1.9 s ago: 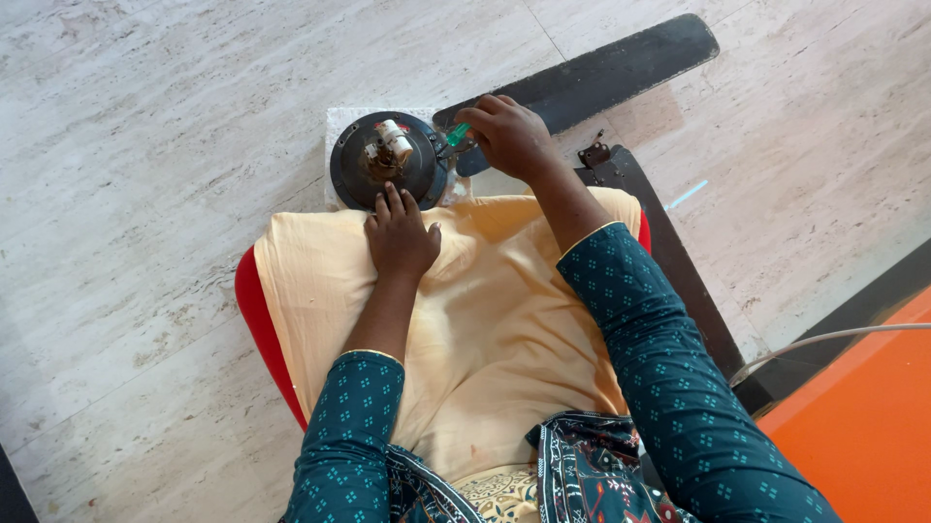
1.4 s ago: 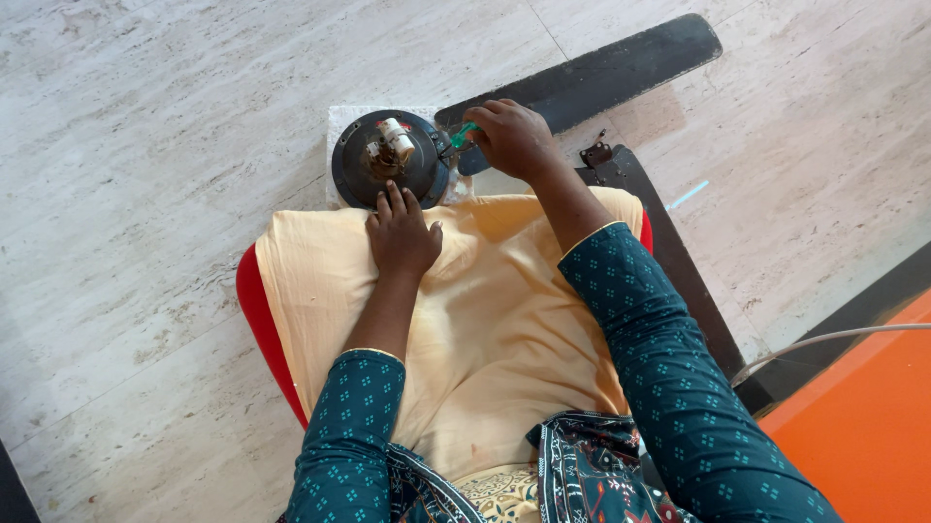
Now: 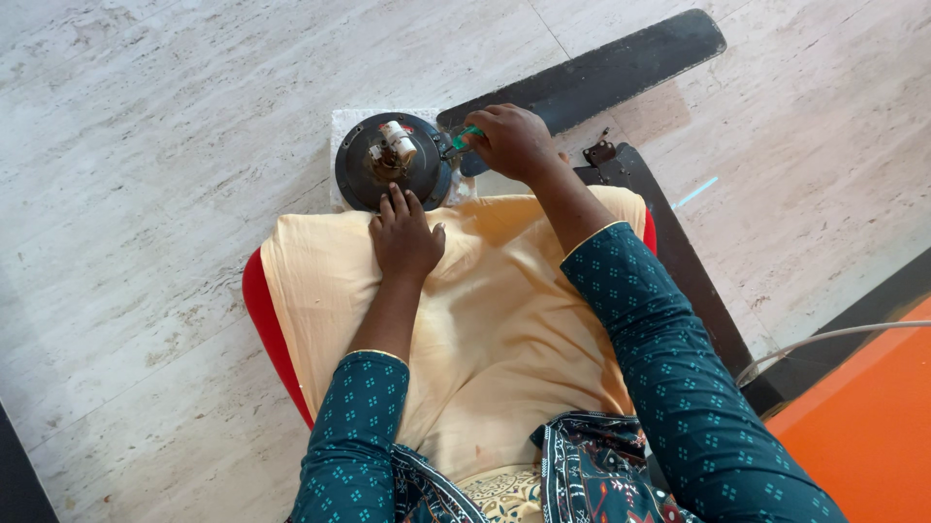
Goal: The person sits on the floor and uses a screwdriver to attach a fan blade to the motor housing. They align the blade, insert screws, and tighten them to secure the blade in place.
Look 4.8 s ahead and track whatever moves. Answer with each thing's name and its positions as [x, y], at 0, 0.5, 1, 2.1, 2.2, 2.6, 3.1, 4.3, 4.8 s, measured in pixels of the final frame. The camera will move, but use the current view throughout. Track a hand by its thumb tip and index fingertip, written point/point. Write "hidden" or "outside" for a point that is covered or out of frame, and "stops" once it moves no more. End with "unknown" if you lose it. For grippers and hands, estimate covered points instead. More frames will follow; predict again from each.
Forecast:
right hand: [466, 137]/[469, 123] [466, 139]/[471, 126] [456, 138]/[473, 131] [462, 136]/[466, 120] [458, 140]/[474, 126] [457, 133]/[455, 106] [465, 132]/[455, 111] [467, 132]/[466, 119] [469, 127]/[468, 118]

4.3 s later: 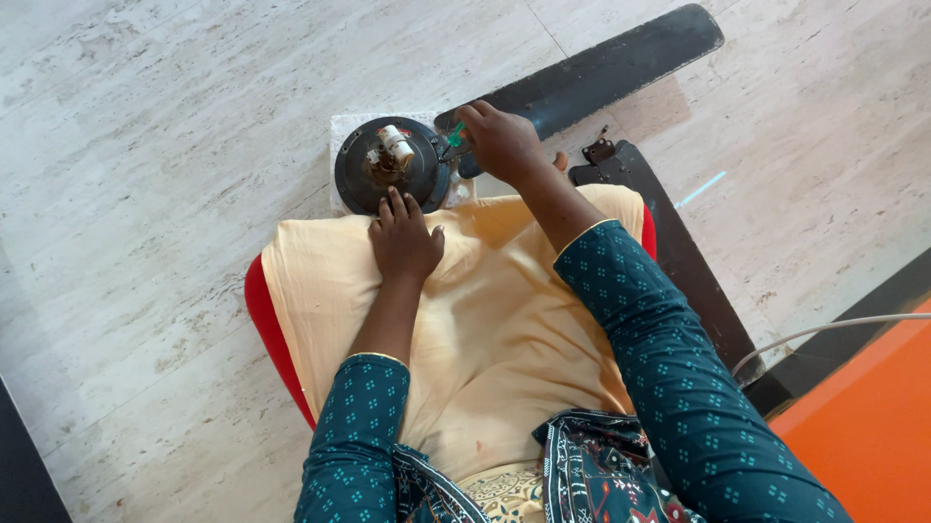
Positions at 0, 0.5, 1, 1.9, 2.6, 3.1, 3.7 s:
green-handled screwdriver: [454, 137] [457, 130] [455, 143] [444, 147] [562, 105] [540, 134] [528, 129]
left hand: [439, 230]/[405, 194] [439, 230]/[406, 194] [440, 229]/[406, 194] [439, 230]/[406, 193] [449, 227]/[418, 195] [485, 252]/[461, 224] [427, 196]/[400, 160]
right hand: [463, 132]/[463, 118] [466, 127]/[464, 118] [465, 137]/[459, 126] [446, 134]/[449, 128] [589, 47]/[563, 68] [579, 82]/[553, 103] [548, 76]/[526, 101]

